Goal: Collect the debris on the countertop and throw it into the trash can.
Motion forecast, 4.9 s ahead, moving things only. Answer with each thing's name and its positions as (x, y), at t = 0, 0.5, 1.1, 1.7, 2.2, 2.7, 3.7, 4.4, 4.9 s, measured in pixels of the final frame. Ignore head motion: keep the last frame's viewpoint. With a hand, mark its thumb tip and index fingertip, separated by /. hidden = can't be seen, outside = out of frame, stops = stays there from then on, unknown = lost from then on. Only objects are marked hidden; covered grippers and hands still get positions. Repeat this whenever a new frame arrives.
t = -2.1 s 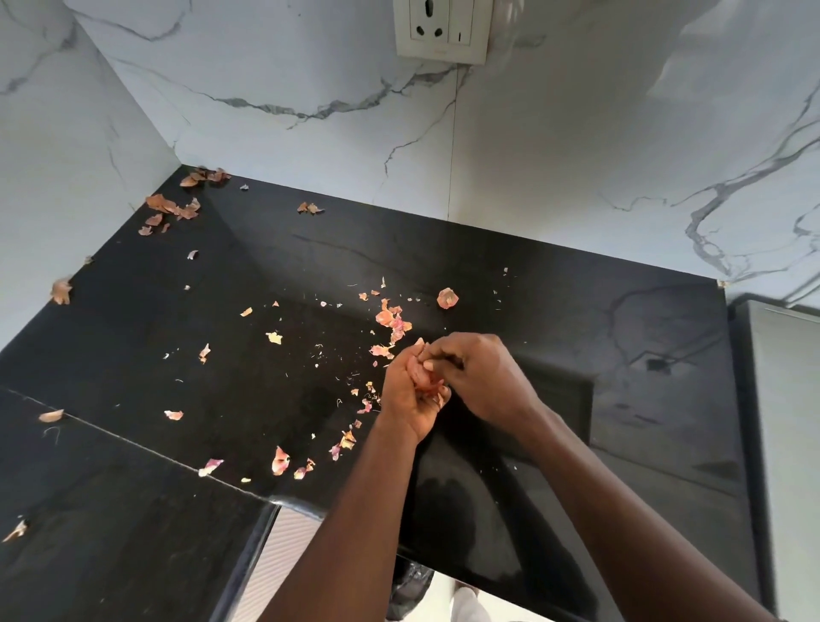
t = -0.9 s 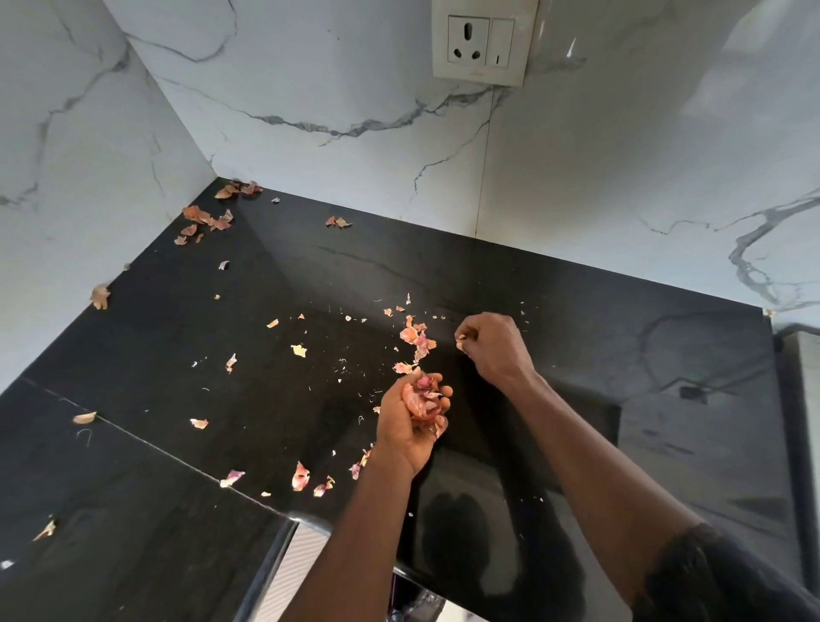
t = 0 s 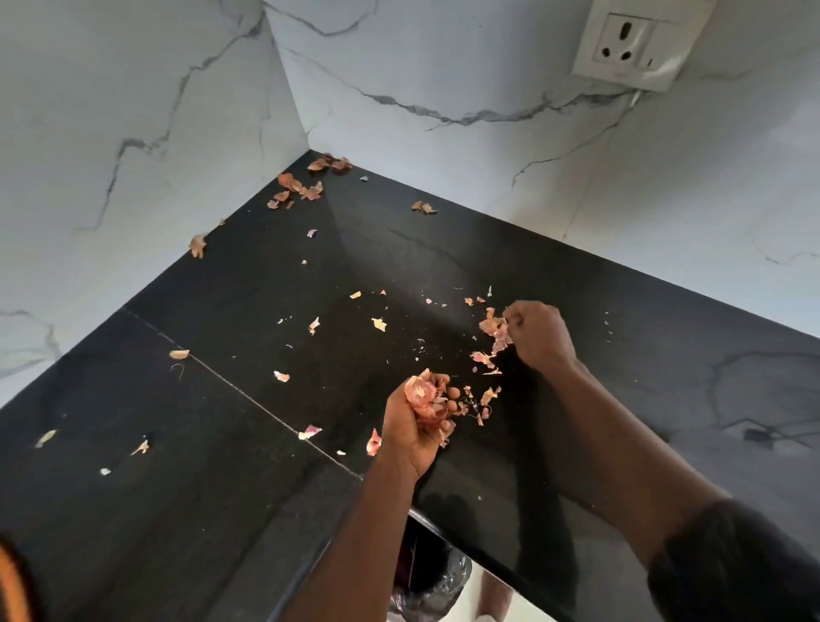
large bunch of onion peels: (427, 396) (428, 391) (460, 389) (452, 406) (442, 412) (439, 406) (435, 384) (430, 394) (436, 394)
left hand: (430, 377)/(451, 383) (432, 371)/(452, 378) (457, 372)/(481, 377) (458, 380)/(482, 384) (451, 386)/(474, 390) (444, 381)/(467, 384) (445, 363)/(465, 363) (438, 370)/(458, 372) (443, 371)/(464, 373)
right hand: (515, 322)/(504, 315) (503, 323)/(489, 327) (476, 375)/(459, 359) (482, 360)/(470, 359) (477, 358)/(490, 335) (523, 377)/(511, 365) (486, 349)/(469, 325) (527, 324)/(524, 318) (567, 343)/(560, 340)

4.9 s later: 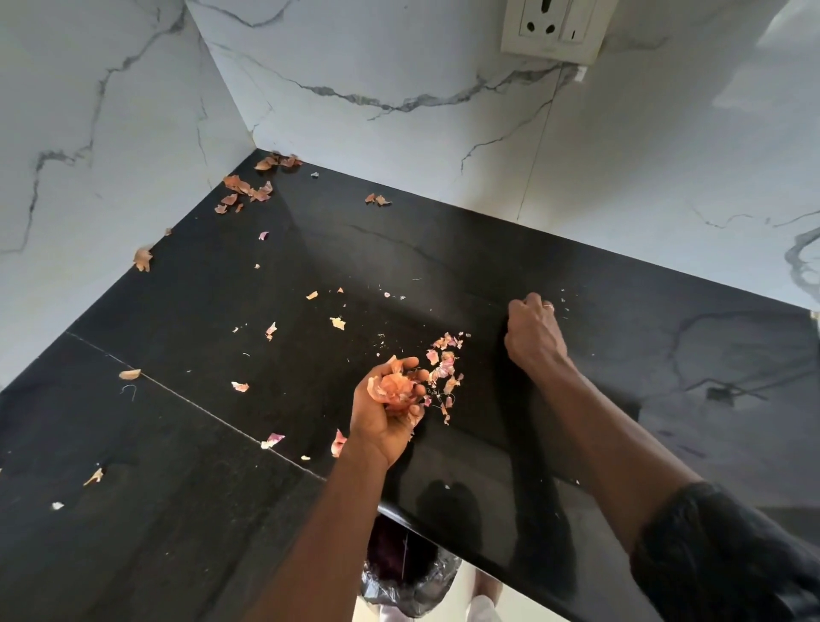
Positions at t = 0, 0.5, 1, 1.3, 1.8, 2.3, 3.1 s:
large bunch of onion peels: (395, 389) (386, 391) (372, 395) (380, 392) (373, 396) (362, 403) (357, 395)
left hand: (400, 365)/(421, 365) (390, 367)/(412, 366) (375, 374)/(396, 373) (380, 380)/(398, 377) (372, 390)/(389, 380) (362, 389)/(381, 383) (354, 383)/(375, 374)
right hand: (525, 324)/(519, 321) (434, 354)/(427, 349) (449, 344)/(431, 346) (412, 370)/(396, 371) (387, 383)/(369, 392) (468, 348)/(462, 336) (449, 363)/(432, 363)

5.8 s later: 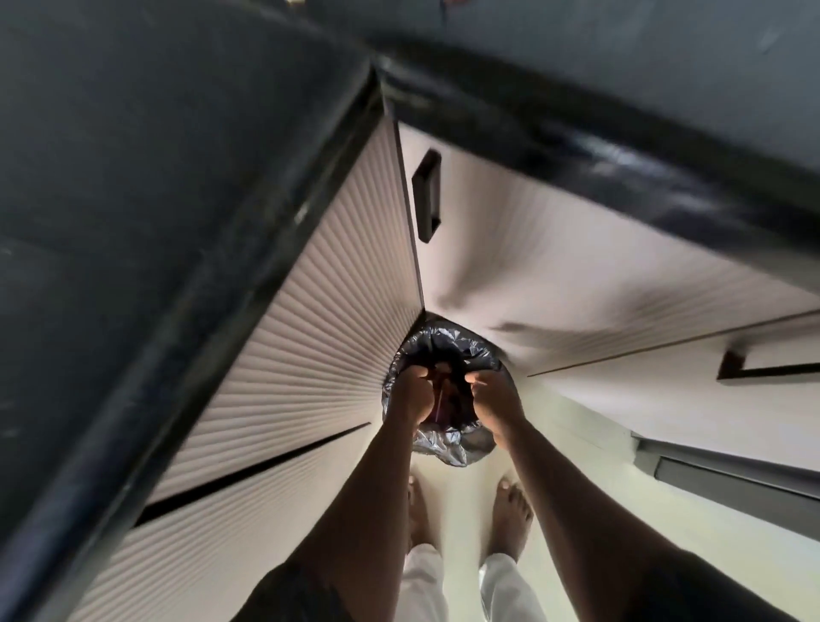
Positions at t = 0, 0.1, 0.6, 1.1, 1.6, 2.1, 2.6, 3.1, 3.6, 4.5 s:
left hand: (426, 387)/(428, 377) (431, 385)/(439, 384) (511, 338)/(521, 318) outside outside outside outside outside outside outside
right hand: (478, 391)/(465, 382) (486, 389)/(467, 384) (582, 312)/(520, 308) outside outside outside outside outside outside outside

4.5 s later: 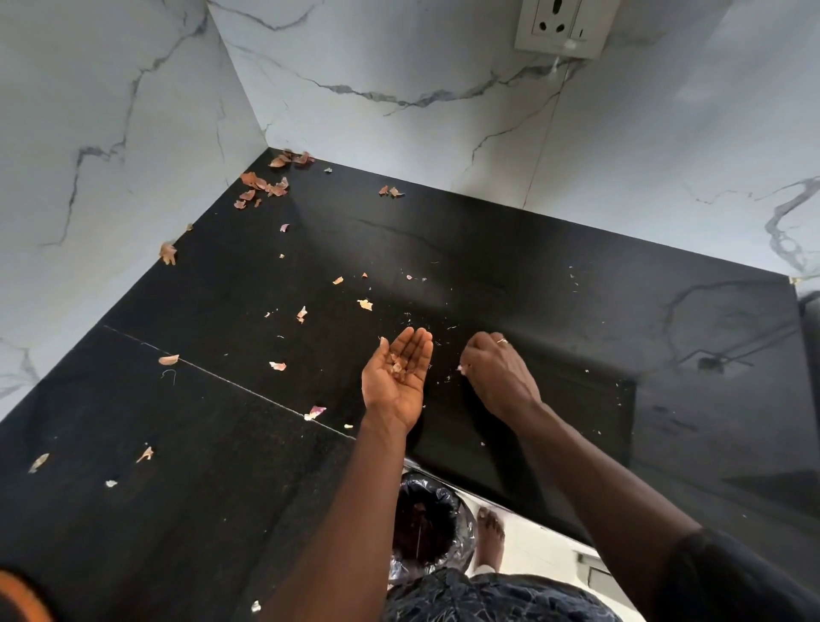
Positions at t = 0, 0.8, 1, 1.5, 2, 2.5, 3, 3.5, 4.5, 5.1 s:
bunch of small onion peel scraps: (396, 365) (401, 372) (397, 376) (395, 378) (343, 368) (345, 379) (374, 379) (355, 386) (364, 394) (316, 404)
left hand: (389, 341)/(418, 335) (392, 346)/(422, 341) (390, 352)/(418, 345) (390, 352)/(419, 342) (336, 344)/(359, 333) (337, 354)/(362, 343) (365, 355)/(385, 347) (347, 361)/(373, 352) (351, 365)/(371, 358) (302, 382)/(326, 366)
right hand: (467, 366)/(466, 367) (469, 374)/(466, 384) (457, 365)/(446, 369) (399, 368)/(392, 377) (393, 417)/(390, 382) (414, 400)/(409, 407) (382, 364)/(369, 368) (471, 357)/(465, 355) (364, 378)/(353, 385) (374, 414)/(368, 410)

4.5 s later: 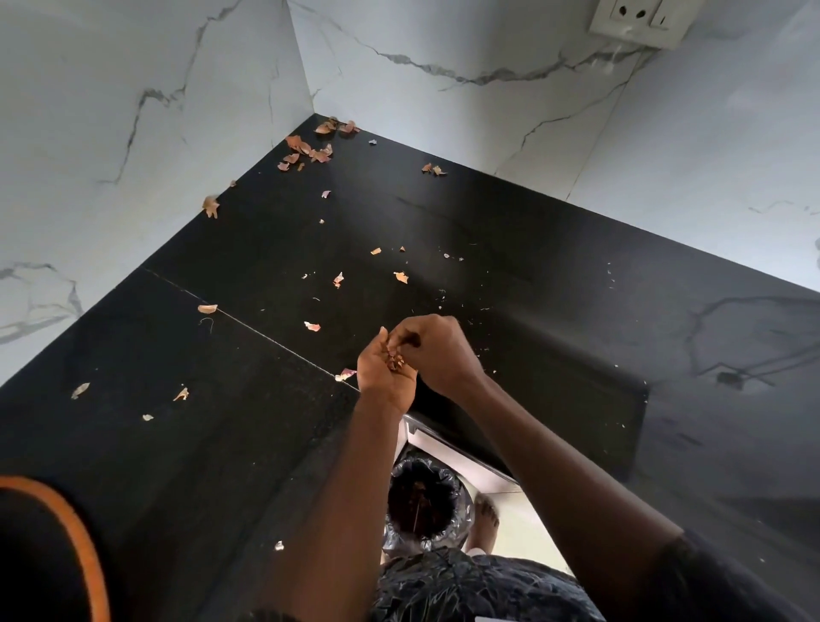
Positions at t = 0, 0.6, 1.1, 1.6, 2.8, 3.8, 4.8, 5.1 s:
bunch of small onion peel scraps: (396, 362) (349, 366) (367, 366) (309, 374) (323, 387) (280, 367) (283, 369) (265, 383)
left hand: (387, 333)/(408, 328) (339, 342)/(363, 330) (358, 346)/(375, 335) (300, 350)/(322, 334) (307, 366)/(330, 351) (266, 347)/(288, 330) (267, 351)/(283, 338) (248, 361)/(270, 345)
right hand: (403, 344)/(393, 349) (404, 382)/(398, 378) (372, 342)/(360, 343) (382, 397)/(378, 384) (371, 348)/(363, 348) (364, 366)/(364, 364) (275, 336)/(262, 337) (313, 317)/(306, 300)

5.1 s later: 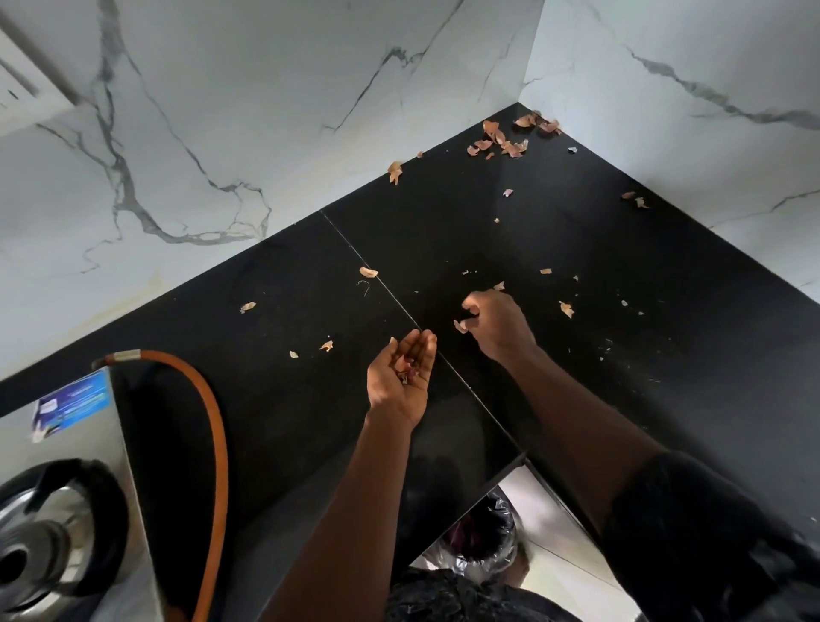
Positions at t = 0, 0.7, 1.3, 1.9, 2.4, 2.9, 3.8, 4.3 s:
bunch of small onion peel scraps: (406, 368) (437, 355) (456, 342) (459, 339) (478, 329) (467, 326) (447, 320) (450, 337)
yellow onion peel: (566, 309) (566, 309) (552, 311) (537, 313) (492, 311) hidden hidden hidden
left hand: (398, 342)/(422, 334) (430, 332)/(450, 326) (452, 316)/(476, 311) (454, 314)/(478, 310) (476, 311)/(494, 304) (462, 303)/(484, 299) (441, 299)/(462, 293) (443, 317)/(463, 307)
right hand: (468, 320)/(466, 299) (468, 317)/(460, 314) (574, 305)/(572, 290) (546, 319)/(538, 315) (497, 307)/(488, 311) (575, 279)/(577, 270) (489, 294)/(486, 292) (472, 316)/(462, 317)

